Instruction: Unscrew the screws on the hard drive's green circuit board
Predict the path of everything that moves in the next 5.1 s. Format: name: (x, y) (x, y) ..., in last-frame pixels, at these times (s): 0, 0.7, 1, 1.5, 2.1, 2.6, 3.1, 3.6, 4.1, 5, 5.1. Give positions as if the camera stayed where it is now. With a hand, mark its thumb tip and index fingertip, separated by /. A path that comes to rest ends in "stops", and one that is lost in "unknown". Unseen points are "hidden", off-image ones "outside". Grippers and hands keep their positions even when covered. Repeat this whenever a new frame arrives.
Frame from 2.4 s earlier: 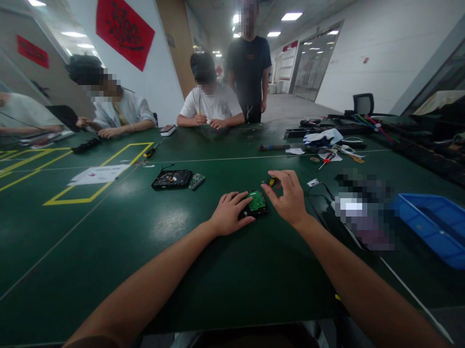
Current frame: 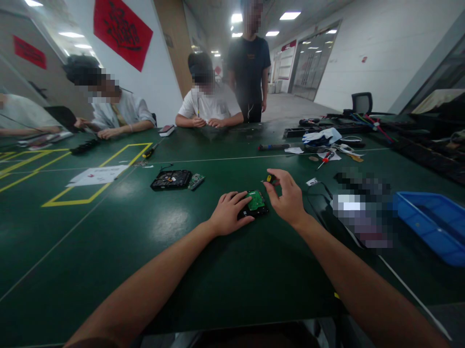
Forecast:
right hand: (268, 184)/(267, 169) (268, 184)/(266, 168) (265, 185)/(267, 171) (266, 184)/(266, 170) (267, 185)/(265, 169) (269, 183)/(266, 168) (268, 184)/(265, 169) (266, 184)/(265, 170) (266, 184)/(266, 170) (264, 176)/(259, 164) (265, 174)/(260, 165)

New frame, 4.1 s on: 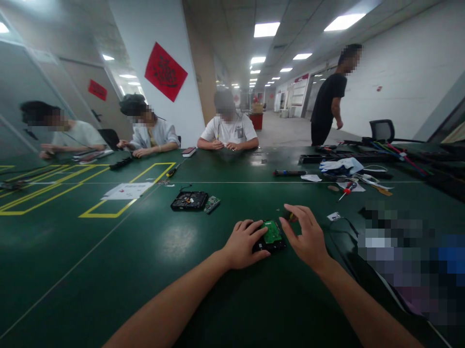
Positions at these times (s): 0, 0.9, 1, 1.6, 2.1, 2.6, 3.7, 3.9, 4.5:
yellow and black screwdriver: (288, 217) (282, 209) (281, 212) (274, 210) (280, 213) (280, 214) (278, 216) (283, 214) (289, 217)
right hand: (285, 219)/(285, 205) (283, 211)/(277, 199) (285, 210)/(279, 200) (271, 206)/(270, 200) (281, 212)/(279, 201) (281, 214)/(278, 202) (281, 215)/(277, 204) (286, 212)/(283, 201) (291, 215)/(292, 203)

